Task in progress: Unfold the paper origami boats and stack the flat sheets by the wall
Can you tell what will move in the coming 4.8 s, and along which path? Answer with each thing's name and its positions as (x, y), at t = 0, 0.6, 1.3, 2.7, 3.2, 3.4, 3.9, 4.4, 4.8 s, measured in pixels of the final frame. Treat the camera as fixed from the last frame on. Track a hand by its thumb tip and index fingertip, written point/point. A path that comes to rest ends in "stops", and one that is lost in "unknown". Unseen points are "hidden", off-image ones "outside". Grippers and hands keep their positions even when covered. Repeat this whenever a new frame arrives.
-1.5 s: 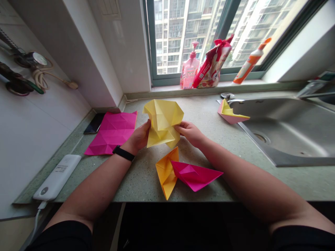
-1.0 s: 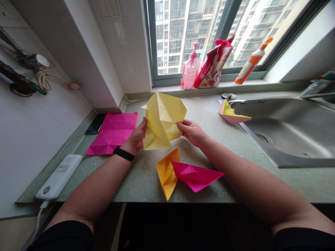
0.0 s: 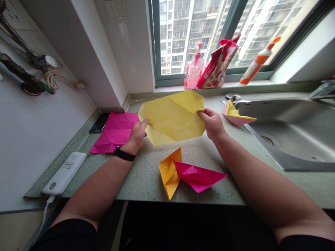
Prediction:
pale yellow origami paper: (172, 118) (188, 114) (184, 119) (184, 125) (179, 127) (177, 125) (173, 127) stops
left hand: (149, 118)/(149, 119) (165, 133)/(161, 127) (157, 123)/(146, 109) (159, 133)/(161, 137) (162, 140)/(163, 144) (168, 144)/(169, 148) (169, 141)/(167, 128) (168, 142)/(160, 127) (168, 143)/(160, 127)
right hand: (195, 112)/(197, 113) (206, 108)/(208, 109) (199, 115)/(203, 113) (202, 115)/(200, 113) (203, 114)/(195, 112) (178, 135)/(174, 128) (174, 140)/(172, 129) (184, 131)/(189, 121) (189, 126)/(194, 117)

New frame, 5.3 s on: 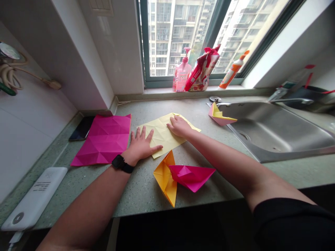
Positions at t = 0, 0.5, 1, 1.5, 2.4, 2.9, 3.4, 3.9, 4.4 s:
right hand: (166, 124)/(170, 120) (168, 121)/(171, 113) (160, 129)/(158, 120) (164, 124)/(164, 115) (171, 133)/(170, 123) (186, 122)/(187, 116) (180, 131)/(176, 131) stops

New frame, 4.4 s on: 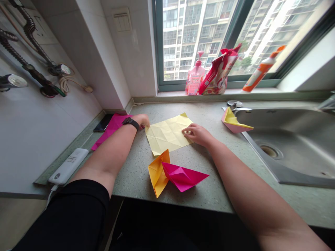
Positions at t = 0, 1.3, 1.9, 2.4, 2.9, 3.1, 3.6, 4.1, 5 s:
pale yellow origami paper: (169, 133) (164, 128) (120, 120) (116, 129) (117, 131) (117, 132) (118, 132) (123, 134) (124, 134)

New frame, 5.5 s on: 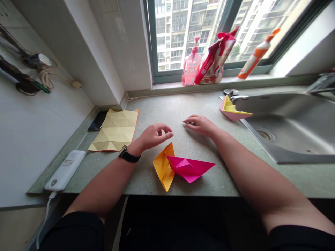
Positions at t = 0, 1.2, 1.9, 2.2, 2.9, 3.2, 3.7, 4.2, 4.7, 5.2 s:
magenta origami boat paper: (189, 168) (192, 166) (173, 139) (171, 134) (168, 127) (168, 124) (161, 118) (171, 120) (171, 119) (169, 115)
orange paper boat: (164, 167) (159, 148) (150, 165) stops
left hand: (173, 135)/(171, 135) (159, 129)/(160, 134) (170, 133)/(171, 129) (168, 130)/(172, 129) (163, 123)/(165, 120) (163, 122)/(164, 123) (155, 118)/(156, 123) (162, 121)/(162, 126) (165, 121)/(164, 125) (168, 127)/(169, 129)
right hand: (185, 126)/(182, 125) (186, 155)/(184, 151) (175, 126)/(177, 120) (174, 126)/(174, 128) (173, 119)/(174, 121) (181, 115)/(183, 118) (169, 123)/(173, 125) (170, 125)/(173, 127) (175, 118)/(174, 123) (173, 117)/(174, 123)

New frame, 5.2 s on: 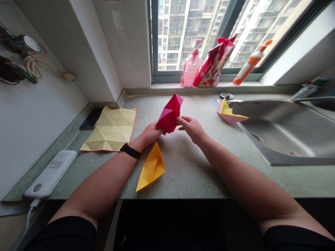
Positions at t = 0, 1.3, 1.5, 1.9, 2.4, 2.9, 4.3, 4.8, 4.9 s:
magenta origami boat paper: (170, 115) (168, 124) (168, 117) (164, 115) (164, 119) (163, 118) (162, 116) (163, 113) (165, 114)
left hand: (169, 127)/(169, 130) (161, 126)/(162, 128) (163, 123)/(164, 125) (163, 118)/(165, 121) (164, 118)/(165, 122) (163, 120)/(163, 124) (160, 123)/(162, 123) stops
right hand: (175, 118)/(174, 123) (171, 128)/(172, 128) (168, 129)/(171, 128) (171, 128)/(170, 125) (169, 129)/(169, 129) (170, 129)/(171, 130) (172, 126)/(176, 128) (181, 117)/(184, 120) (181, 117)/(185, 120)

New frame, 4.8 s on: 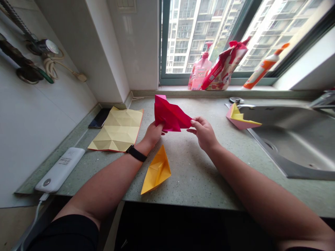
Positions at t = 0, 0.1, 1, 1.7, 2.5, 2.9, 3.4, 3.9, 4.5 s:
magenta origami boat paper: (171, 116) (172, 116) (177, 118) (173, 123) (177, 109) (172, 111) (178, 107) (182, 119) (187, 110)
left hand: (166, 123)/(168, 124) (166, 124)/(169, 125) (171, 122)/(170, 124) (160, 113)/(169, 116) (163, 116)/(166, 117) (168, 119)/(171, 119) (159, 112)/(165, 114) (169, 128)/(163, 119) (160, 116)/(158, 122)
right hand: (189, 120)/(192, 123) (189, 120)/(192, 123) (188, 119)/(187, 125) (186, 120)/(186, 126) (193, 115)/(192, 120) (187, 119)/(185, 123) (201, 111)/(201, 115) (205, 110)/(205, 114) (217, 105)/(216, 109)

